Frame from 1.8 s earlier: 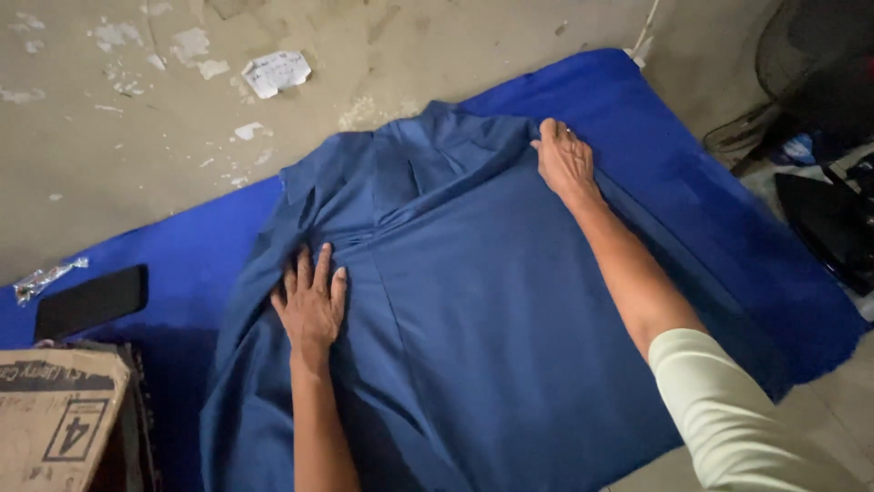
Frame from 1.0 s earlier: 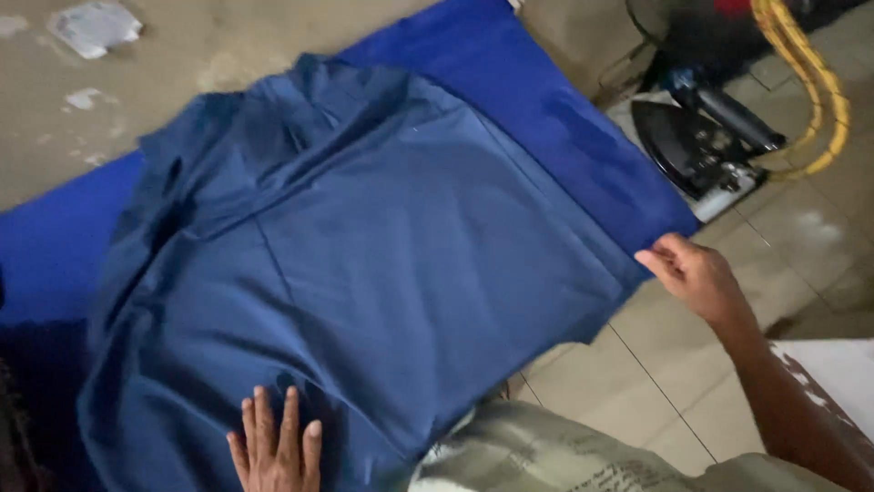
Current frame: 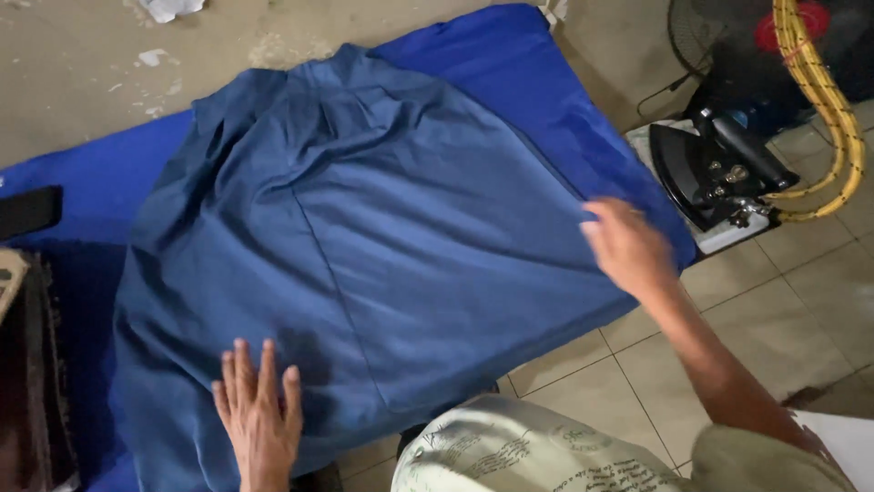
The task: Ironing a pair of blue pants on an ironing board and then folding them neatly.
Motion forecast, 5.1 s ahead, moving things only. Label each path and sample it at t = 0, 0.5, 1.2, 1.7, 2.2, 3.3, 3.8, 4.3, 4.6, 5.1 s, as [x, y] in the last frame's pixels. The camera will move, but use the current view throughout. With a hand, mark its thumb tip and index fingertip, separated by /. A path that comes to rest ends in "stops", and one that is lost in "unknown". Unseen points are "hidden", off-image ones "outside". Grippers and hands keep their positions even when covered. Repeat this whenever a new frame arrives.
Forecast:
black steam iron with yellow hoses: [713, 171] [713, 171] [718, 165] [733, 155] [534, 272] [373, 308] [430, 254] [438, 168] [496, 287] [542, 185]
left hand: [294, 376]/[269, 344] [302, 390]/[274, 358] [279, 325]/[250, 302] [280, 324]/[251, 300] [259, 321]/[224, 300] [208, 401]/[199, 376] [215, 401]/[195, 380] stops
right hand: [589, 226]/[588, 206] [555, 220]/[553, 184] [722, 119]/[754, 111] [748, 115]/[753, 129] [527, 268]/[530, 250] [328, 314]/[359, 283] [391, 246]/[428, 223] [401, 129]/[440, 134] [470, 286]/[499, 262] [518, 151]/[566, 155]

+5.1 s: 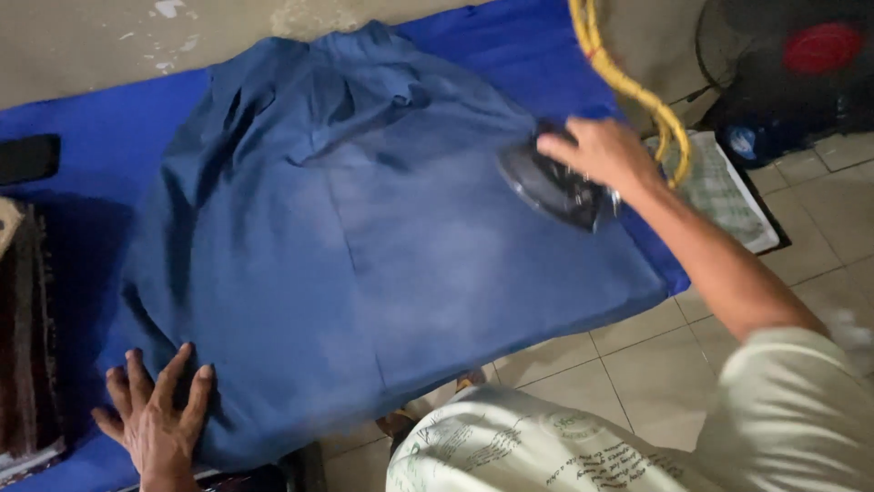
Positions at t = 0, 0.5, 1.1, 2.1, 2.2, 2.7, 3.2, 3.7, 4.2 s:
blue pleated garment: [369, 239] [369, 239] [369, 239] [369, 239] [369, 239] [459, 211] [446, 216] [437, 214] [453, 215]
black steam iron with yellow hoses: [560, 180] [563, 150] [655, 230] [747, 176] [747, 176] hidden hidden hidden hidden
left hand: [208, 372]/[186, 348] [202, 375]/[176, 349] [201, 371]/[176, 348] [209, 378]/[186, 352] [208, 378]/[184, 350] [266, 362]/[238, 331] [255, 375]/[215, 360] [249, 383]/[233, 360] [250, 389]/[243, 360]
right hand: [540, 144]/[588, 152] [542, 97]/[571, 114] [643, 189]/[673, 177] [634, 134]/[650, 137] [576, 147]/[593, 149] [630, 76]/[645, 47] [512, 160]/[507, 133] [464, 208]/[458, 173] [446, 224]/[440, 192]

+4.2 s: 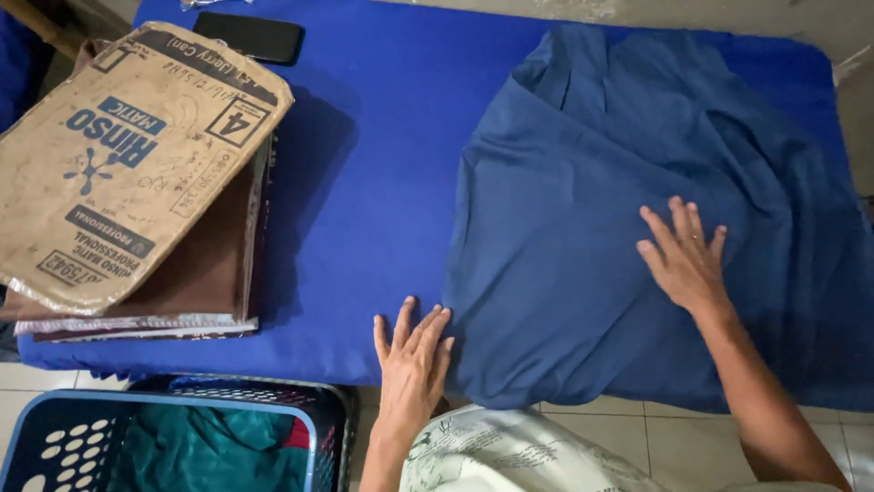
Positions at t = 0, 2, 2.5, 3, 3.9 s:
black steam iron with yellow hoses: hidden hidden outside outside [445, 236]
left hand: [447, 342]/[448, 312] [509, 295]/[504, 249] [513, 294]/[509, 248] [494, 282]/[471, 230] [317, 340]/[310, 308]

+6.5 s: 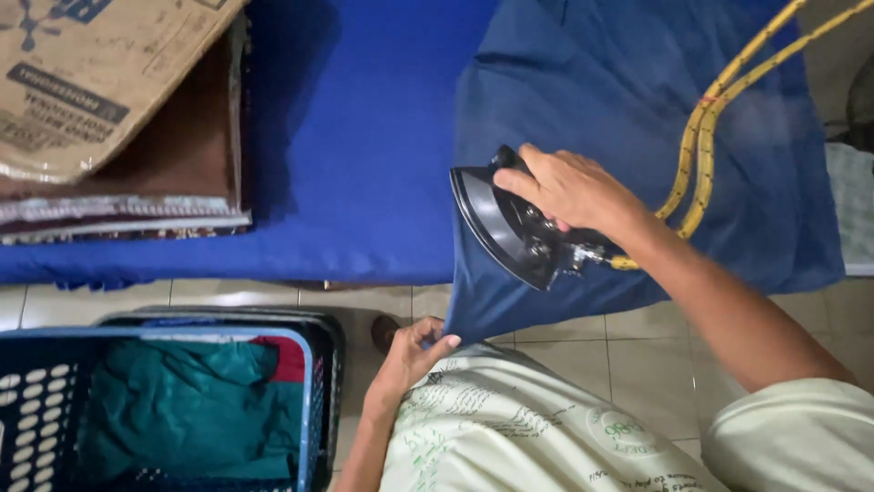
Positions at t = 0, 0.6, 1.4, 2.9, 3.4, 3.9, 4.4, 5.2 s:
blue pleated garment: [635, 157] [630, 153] [631, 187] [634, 154] [571, 179] [607, 176] [662, 171] [662, 171]
black steam iron with yellow hoses: [519, 221] [569, 272] [514, 143] [632, 235] [857, 223] [866, 204] [872, 196] [872, 196]
left hand: [459, 340]/[453, 335] [457, 342]/[460, 343] [450, 364]/[454, 370] [445, 347]/[447, 348] [418, 353]/[413, 353] unknown
right hand: [493, 174]/[524, 182] [560, 267]/[564, 242] [482, 99]/[522, 105] [630, 208]/[651, 203] outside outside [861, 144]/outside [688, 19]/outside

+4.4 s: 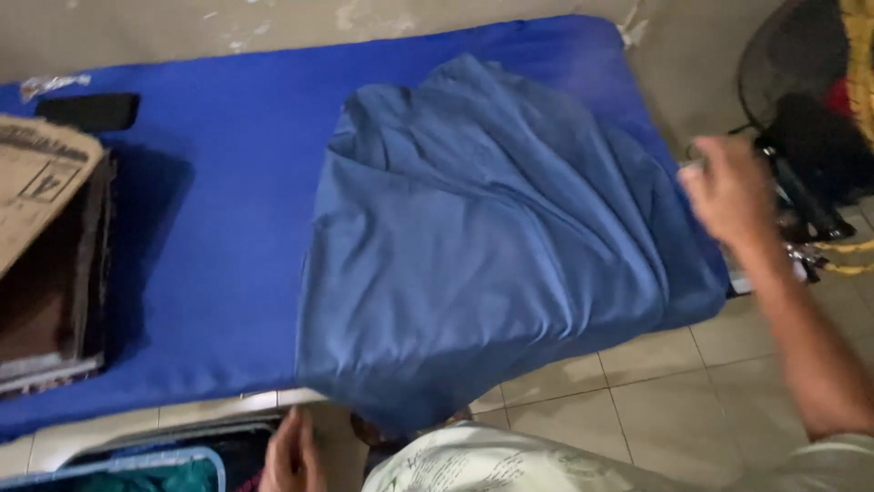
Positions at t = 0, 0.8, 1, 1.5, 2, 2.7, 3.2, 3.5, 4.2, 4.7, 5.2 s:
blue pleated garment: [485, 239] [485, 239] [491, 233] [478, 258] [494, 260] [499, 296] [503, 383] [512, 419] [543, 429] [520, 453] [512, 467]
left hand: [305, 422]/[300, 414] [322, 200]/[325, 191] [364, 157]/[349, 153] [346, 215]/[359, 206] [398, 228]/[401, 209] [476, 231]/[482, 217] [496, 343]/[506, 356] [540, 410]/[539, 403] [523, 450]/[506, 445] outside/[525, 440] [496, 474]/[496, 437]
right hand: [688, 169]/[698, 142] [505, 96]/[510, 74] [491, 94]/[504, 70] [556, 219]/[539, 194] [542, 218]/[528, 199] [502, 221]/[498, 224] [547, 320]/[524, 309] [577, 389]/[573, 369] [600, 426]/[608, 419] [568, 441]/[568, 452] [539, 446]/[531, 441]

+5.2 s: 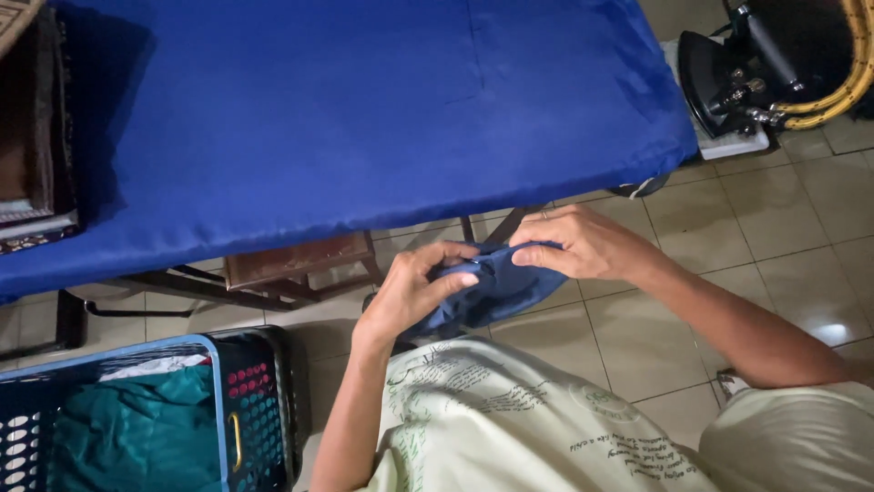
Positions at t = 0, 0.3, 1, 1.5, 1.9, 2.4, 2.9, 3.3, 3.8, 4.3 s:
blue pleated garment: [492, 290] [499, 287] [500, 264] [467, 257] [458, 251] [452, 248] [452, 249] [463, 258] [456, 249] [462, 248]
left hand: [476, 285]/[476, 257] [480, 270]/[481, 257] [485, 252]/[480, 240] [459, 229]/[457, 232] [444, 225]/[444, 231] [435, 220]/[438, 229] [435, 218]/[441, 225] [463, 242]/[463, 240] [459, 260]/[456, 222] [460, 249]/[458, 244]
right hand: [516, 255]/[509, 256] [508, 253]/[504, 254] [505, 229]/[505, 234] [489, 230]/[495, 217] [490, 228]/[479, 218] [473, 227]/[467, 231] [475, 222]/[469, 221] [474, 215]/[452, 215] [477, 230]/[478, 232] [476, 231]/[478, 237]

